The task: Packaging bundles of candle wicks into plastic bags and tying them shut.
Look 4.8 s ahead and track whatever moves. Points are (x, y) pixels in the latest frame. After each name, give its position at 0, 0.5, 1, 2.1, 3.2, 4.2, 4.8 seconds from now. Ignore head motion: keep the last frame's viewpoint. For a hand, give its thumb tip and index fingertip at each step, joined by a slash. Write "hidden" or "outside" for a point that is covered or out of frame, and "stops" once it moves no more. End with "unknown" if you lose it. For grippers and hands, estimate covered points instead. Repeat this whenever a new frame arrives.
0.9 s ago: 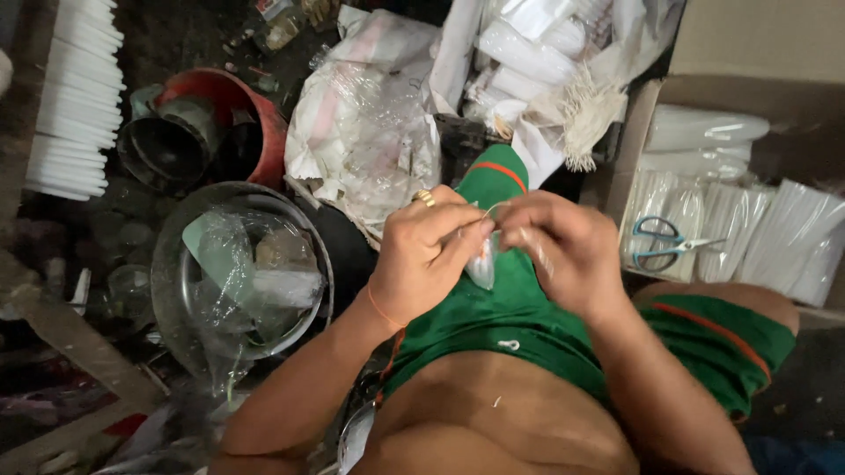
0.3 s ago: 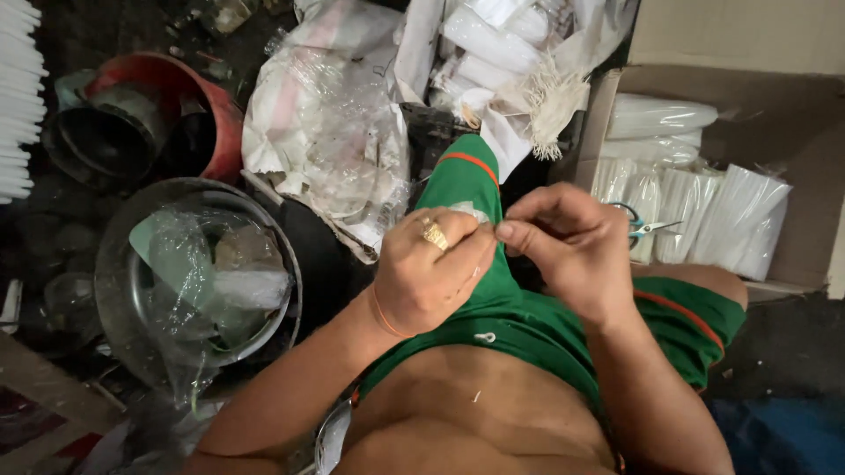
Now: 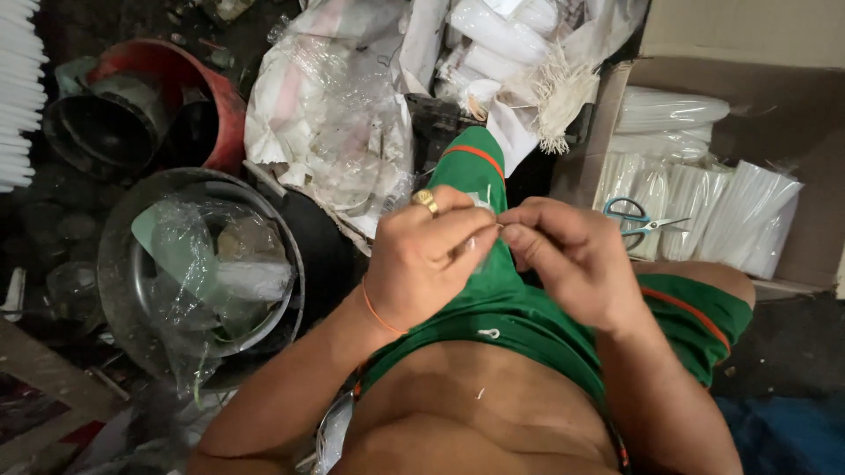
clear plastic bag of white candles tied with string: (475, 219) (469, 215) (456, 224) (481, 228) (475, 230) (498, 226) (621, 194)
left hand: (491, 221)/(496, 226) (482, 214)/(480, 214) (473, 211)/(460, 185) (492, 232)/(504, 233) (486, 227)/(487, 238) (474, 265)/(470, 208) (527, 232)/(524, 192)
right hand: (503, 227)/(496, 239) (493, 221)/(490, 234) (470, 248)/(471, 247) (511, 231)/(501, 250) (499, 236)/(488, 237) (511, 232)/(536, 180) (615, 228)/(638, 226)

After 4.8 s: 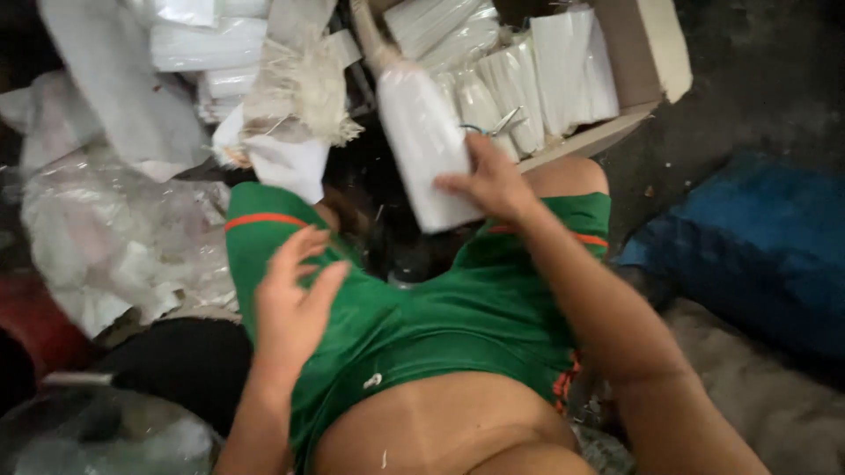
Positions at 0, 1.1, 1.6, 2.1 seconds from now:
clear plastic bag of white candles tied with string: (425, 145) (590, 59) stops
left hand: (340, 269)/(312, 230) (266, 302)/(250, 283) (261, 333)/(244, 322) (257, 334)/(250, 323)
right hand: (439, 184)/(461, 165) (539, 128)/(543, 99) (573, 118)/(548, 97) (494, 145)/(500, 127)

